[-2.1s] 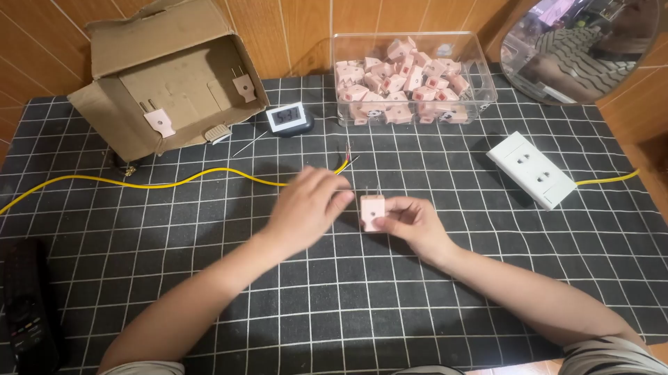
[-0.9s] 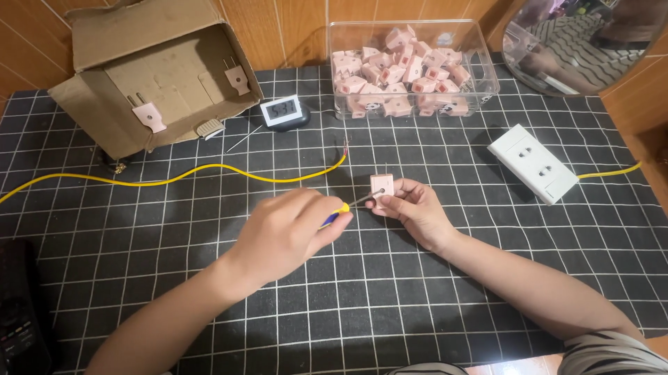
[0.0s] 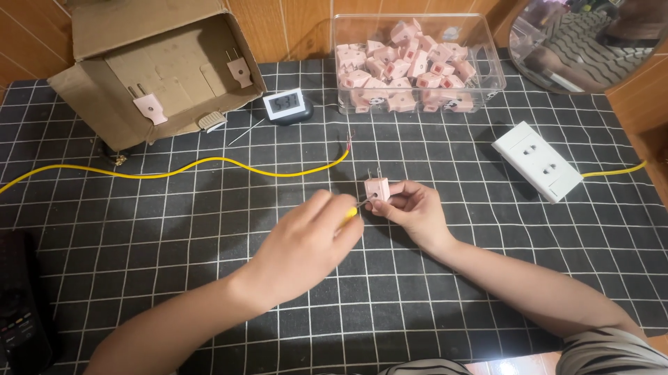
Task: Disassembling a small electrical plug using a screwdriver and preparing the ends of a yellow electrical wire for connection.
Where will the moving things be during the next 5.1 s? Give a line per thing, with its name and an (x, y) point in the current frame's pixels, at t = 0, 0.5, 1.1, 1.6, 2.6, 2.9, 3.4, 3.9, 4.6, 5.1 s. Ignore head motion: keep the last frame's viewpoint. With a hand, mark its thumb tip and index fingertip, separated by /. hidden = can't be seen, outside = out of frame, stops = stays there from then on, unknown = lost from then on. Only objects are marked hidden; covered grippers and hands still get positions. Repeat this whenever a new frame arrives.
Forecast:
yellow and blue screwdriver: (350, 213) (347, 212) (352, 212) (348, 208) (347, 215) (332, 211) (360, 210) (352, 205) (363, 206) (366, 202)
left hand: (353, 220)/(353, 221) (349, 225)/(347, 223) (349, 219)/(350, 222) (344, 218)/(340, 205) (350, 226)/(363, 214) (345, 218)/(358, 189) (352, 229)/(380, 222) (353, 216)/(359, 185) (355, 226)/(373, 221) (357, 216)/(366, 208)

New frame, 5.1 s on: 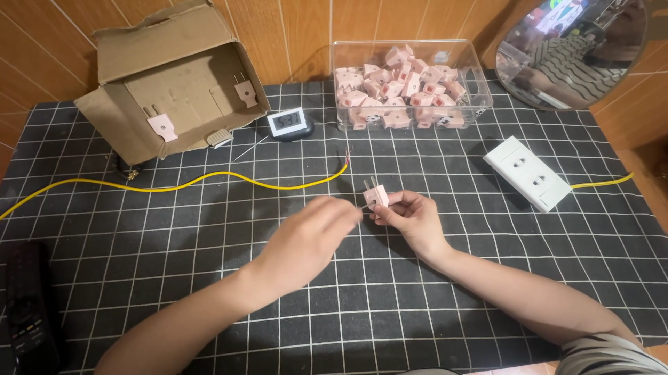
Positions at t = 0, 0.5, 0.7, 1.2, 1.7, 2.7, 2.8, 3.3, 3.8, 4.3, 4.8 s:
yellow and blue screwdriver: (361, 210) (353, 209) (352, 203) (357, 214) (345, 203) (354, 213) (355, 212) (360, 215) (355, 211) (364, 208) (346, 195)
pink two-pin plug: (376, 199) (411, 181) (415, 182) (399, 188) (399, 177) (401, 184) (401, 183) (391, 190) (392, 190) (395, 188) (406, 176)
left hand: (353, 224)/(361, 216) (353, 217)/(358, 197) (347, 207)/(352, 196) (356, 226)/(367, 222) (342, 209)/(344, 200) (360, 226)/(364, 209) (359, 224)/(349, 199) (369, 229)/(370, 216) (354, 221)/(352, 210) (358, 221)/(363, 215) (337, 200)/(355, 190)
right hand: (372, 210)/(377, 204) (402, 192)/(419, 184) (402, 191)/(422, 184) (388, 198)/(401, 192) (393, 188)/(393, 177) (390, 196)/(401, 188) (389, 195)/(400, 188) (382, 200)/(392, 192) (383, 200)/(393, 193) (386, 198)/(395, 192) (396, 189)/(409, 175)

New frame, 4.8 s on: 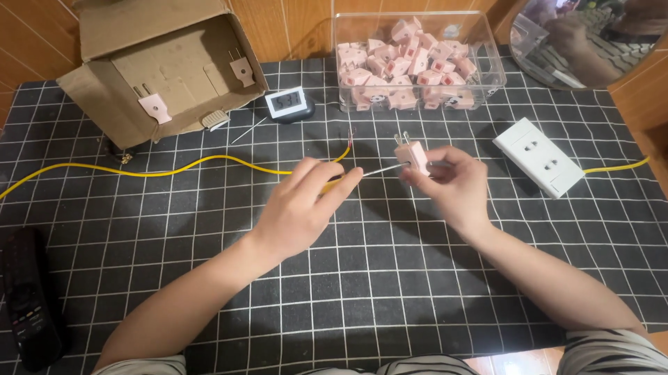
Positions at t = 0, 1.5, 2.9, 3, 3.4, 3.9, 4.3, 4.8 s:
yellow and blue screwdriver: (350, 179) (333, 180) (348, 194) (347, 193) (354, 199) (360, 194) (353, 195) (341, 201)
pink two-pin plug: (412, 158) (380, 203) (388, 173) (388, 173) (386, 175) (378, 180) stops
left hand: (339, 184)/(359, 174) (371, 208)/(382, 206) (348, 204)/(345, 191) (351, 204)/(346, 193) (354, 209)/(349, 200) (355, 209)/(358, 187) (353, 207)/(356, 205) (347, 210)/(355, 191)
right hand: (402, 172)/(416, 157) (392, 212)/(395, 205) (385, 184)/(386, 179) (384, 185)/(386, 181) (380, 187)/(384, 182) (370, 192)/(377, 187) stops

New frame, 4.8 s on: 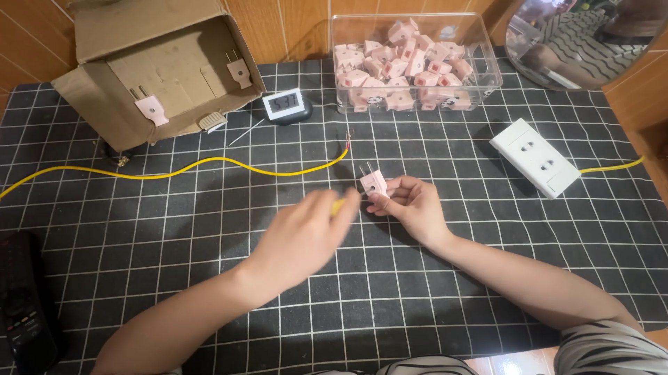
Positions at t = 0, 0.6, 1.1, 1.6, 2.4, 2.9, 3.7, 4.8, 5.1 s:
yellow and blue screwdriver: (339, 205) (342, 204) (335, 172) (341, 183) stops
pink two-pin plug: (374, 185) (373, 187) (401, 166) (361, 202) (220, 83) stops
left hand: (346, 213)/(353, 195) (348, 211)/(359, 192) (335, 177)/(337, 165) (359, 210)/(359, 192) (218, 85)/(213, 73) (216, 81)/(213, 85) (357, 63)/(355, 55) (393, 73)/(397, 69) (404, 60)/(405, 58)
right hand: (369, 198)/(373, 191) (369, 199)/(372, 191) (396, 174)/(395, 167) (363, 217)/(362, 193) (364, 224)/(359, 206) (365, 221)/(359, 208) stops

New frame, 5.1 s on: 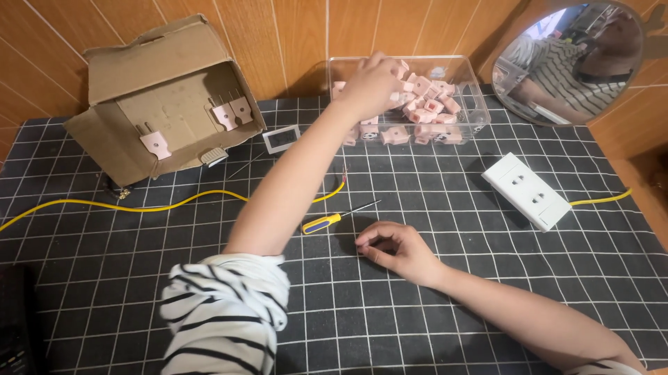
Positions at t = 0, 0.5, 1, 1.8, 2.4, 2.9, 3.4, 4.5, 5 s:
yellow and blue screwdriver: (337, 217) (325, 212) (315, 209) (330, 230) (333, 222) (331, 235) (333, 247) (329, 235) (330, 250)
pink two-pin plug: (400, 70) (379, 219) (387, 208) (387, 206) (396, 206) (401, 204) (395, 210) (402, 199) (398, 212)
left hand: (397, 99)/(398, 97) (375, 221)/(370, 219) (302, 214)/(310, 203) (322, 240)/(332, 224) (331, 230)/(336, 206) (319, 243)/(333, 232) (325, 256)/(337, 240) (323, 242)/(332, 224) (319, 258)/(343, 248)
right hand: (363, 251)/(355, 245) (383, 217)/(365, 207) (398, 208)/(375, 194) (396, 211)/(382, 191) (398, 210)/(393, 192) (415, 206)/(390, 192) (408, 215)/(386, 196) (415, 201)/(395, 192) (413, 215)/(391, 203)

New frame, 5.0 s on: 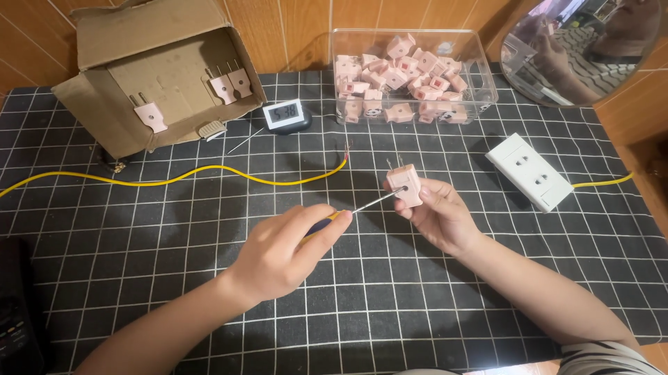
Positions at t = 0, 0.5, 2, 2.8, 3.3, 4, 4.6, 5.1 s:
yellow and blue screwdriver: (342, 216) (350, 213) (339, 194) (335, 191) (331, 196) stops
pink two-pin plug: (405, 185) (412, 182) (399, 182) (395, 184) (389, 188) stops
left hand: (329, 226)/(354, 216) (334, 221)/(355, 204) (330, 199)/(337, 176) (328, 197)/(331, 170) (319, 186)/(326, 185) (321, 188)/(328, 183) (330, 201)/(335, 184) (319, 189)/(328, 193)
right hand: (421, 189)/(398, 176) (405, 196)/(408, 176) (399, 190)/(400, 174) (395, 192)/(396, 176) stops

